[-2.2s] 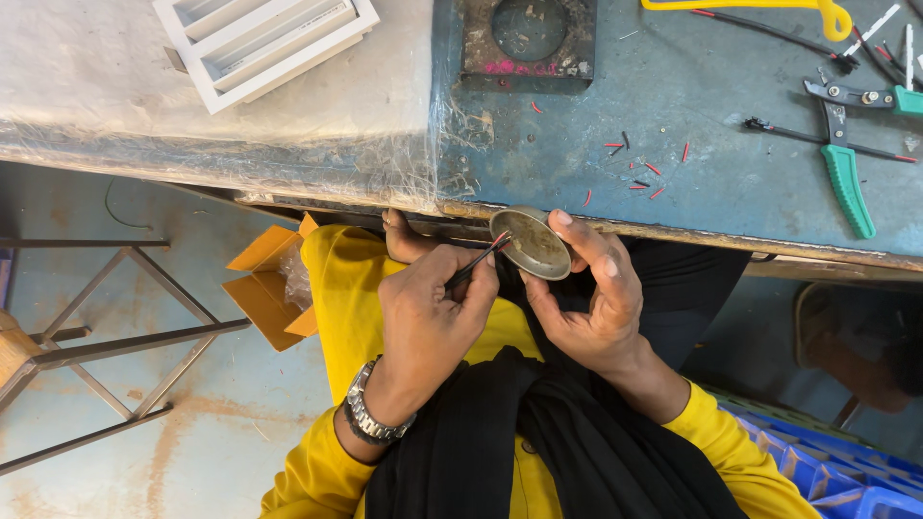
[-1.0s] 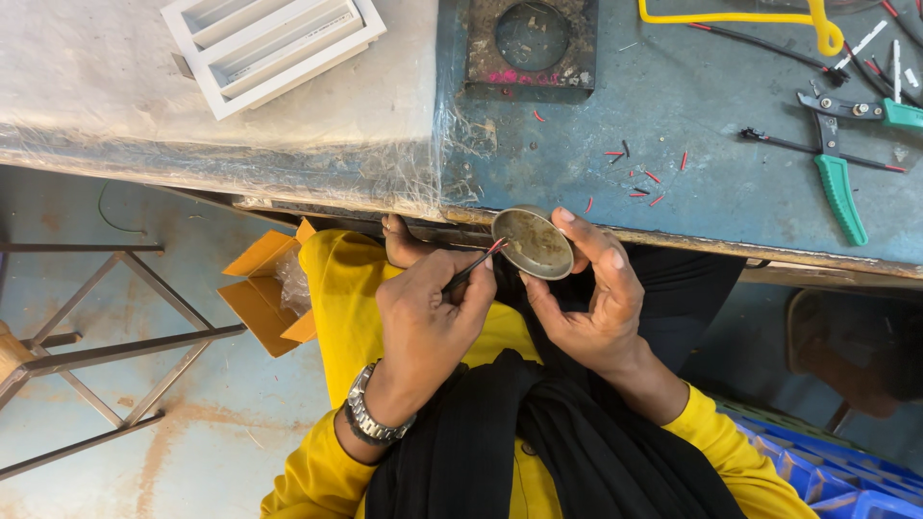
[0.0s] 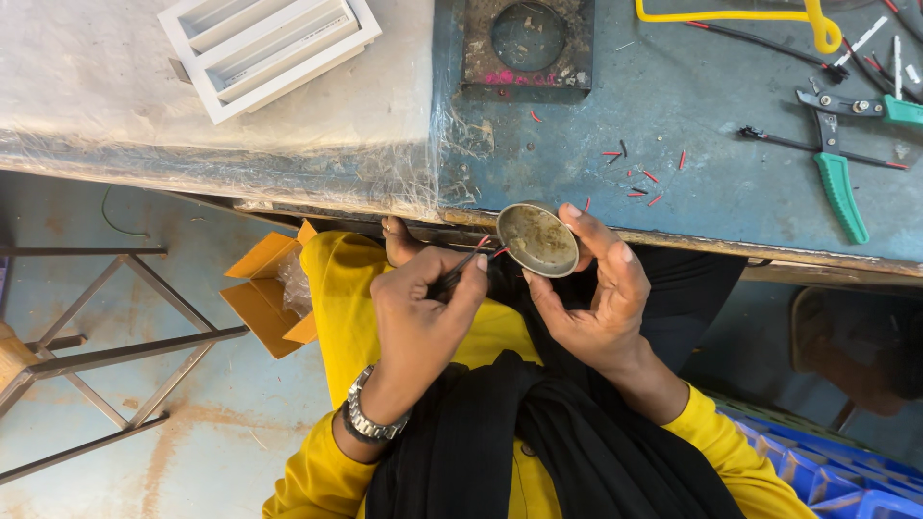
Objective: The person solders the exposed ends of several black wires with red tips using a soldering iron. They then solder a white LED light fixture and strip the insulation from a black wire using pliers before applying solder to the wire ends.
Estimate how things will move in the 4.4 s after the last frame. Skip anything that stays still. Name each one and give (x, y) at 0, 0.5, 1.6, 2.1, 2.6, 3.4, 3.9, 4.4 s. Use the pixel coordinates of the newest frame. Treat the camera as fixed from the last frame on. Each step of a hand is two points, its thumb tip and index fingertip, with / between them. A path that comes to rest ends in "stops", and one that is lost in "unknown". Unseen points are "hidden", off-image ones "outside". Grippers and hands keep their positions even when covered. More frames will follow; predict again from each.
round metal flux tin: (538, 239) (534, 245) (537, 244) (534, 247) (534, 250) (554, 227) (544, 241) (531, 259)
black wires with red tips: (467, 261) (478, 269) (461, 257) (457, 254) (453, 253) (473, 250) (485, 276) (490, 283)
left hand: (478, 261)/(472, 266) (488, 265)/(484, 258) (473, 259)/(466, 270) (471, 254)/(468, 266) (467, 253)/(460, 265) (466, 254)/(475, 254) (473, 268)/(472, 296) (475, 272)/(473, 306)
right hand: (528, 273)/(622, 248) (525, 277)/(617, 253) (532, 269)/(614, 254) (531, 269)/(609, 256) (531, 270)/(601, 254) (545, 264)/(645, 221) (537, 275)/(629, 241) (528, 280)/(609, 267)

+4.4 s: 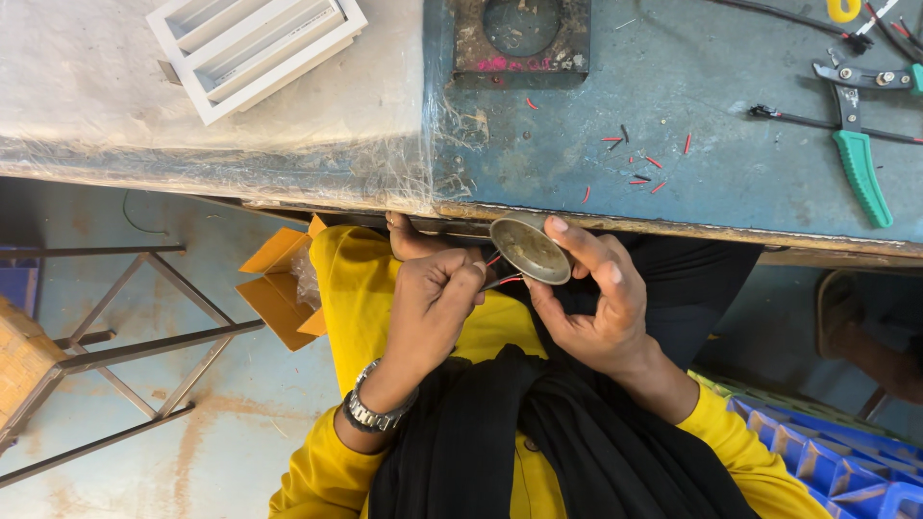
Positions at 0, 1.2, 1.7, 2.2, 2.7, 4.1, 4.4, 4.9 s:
round metal flux tin: (529, 251) (524, 258) (523, 260) (534, 249) (550, 222) (572, 128) stops
black wires with red tips: (490, 275) (490, 269) (489, 268) (488, 264) (481, 259) (407, 263) (427, 239) (577, 197)
yellow and blue soldering iron: hidden hidden hidden hidden hidden hidden outside (770, 210)
left hand: (474, 264)/(474, 298) (476, 260)/(474, 290) (473, 257)/(470, 289) (471, 254)/(467, 292) (468, 251)/(468, 282) (409, 276)/(405, 283) (430, 257)/(426, 264) (572, 219)/(559, 229)
right hand: (529, 272)/(606, 258) (525, 273)/(598, 286) (525, 274)/(595, 287) (533, 272)/(613, 253) (539, 265)/(649, 204) unknown

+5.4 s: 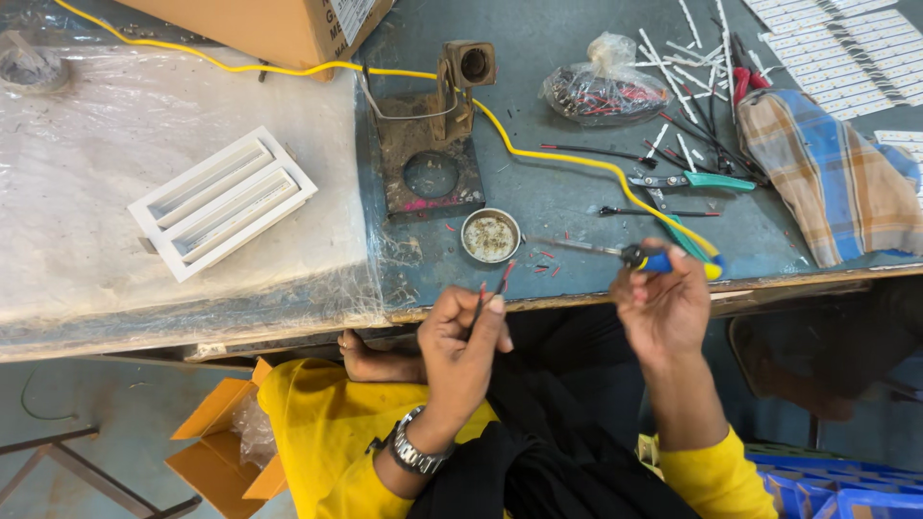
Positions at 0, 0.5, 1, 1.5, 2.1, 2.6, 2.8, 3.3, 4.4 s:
black wires with red tips: (495, 287) (467, 308) (472, 306) (477, 306) (476, 308) (476, 307) (476, 307) (468, 309) (484, 282)
yellow and blue soldering iron: (649, 259) (624, 169) (617, 169) (622, 165) (615, 172) (615, 174) (614, 178) (649, 179) (630, 249)
left hand: (496, 303)/(490, 315) (468, 322)/(464, 332) (474, 321)/(474, 323) (477, 322)/(474, 325) (476, 322)/(472, 328) (477, 322)/(473, 327) (478, 322)/(474, 327) (470, 323)/(467, 327) (487, 292)/(484, 298)
right hand: (678, 246)/(651, 244) (614, 160)/(607, 154) (605, 160)/(599, 154) (612, 159)/(605, 152) (605, 163)/(598, 158) (604, 167)/(597, 160) (600, 172)/(594, 163) (646, 167)/(632, 166) (652, 232)/(624, 238)

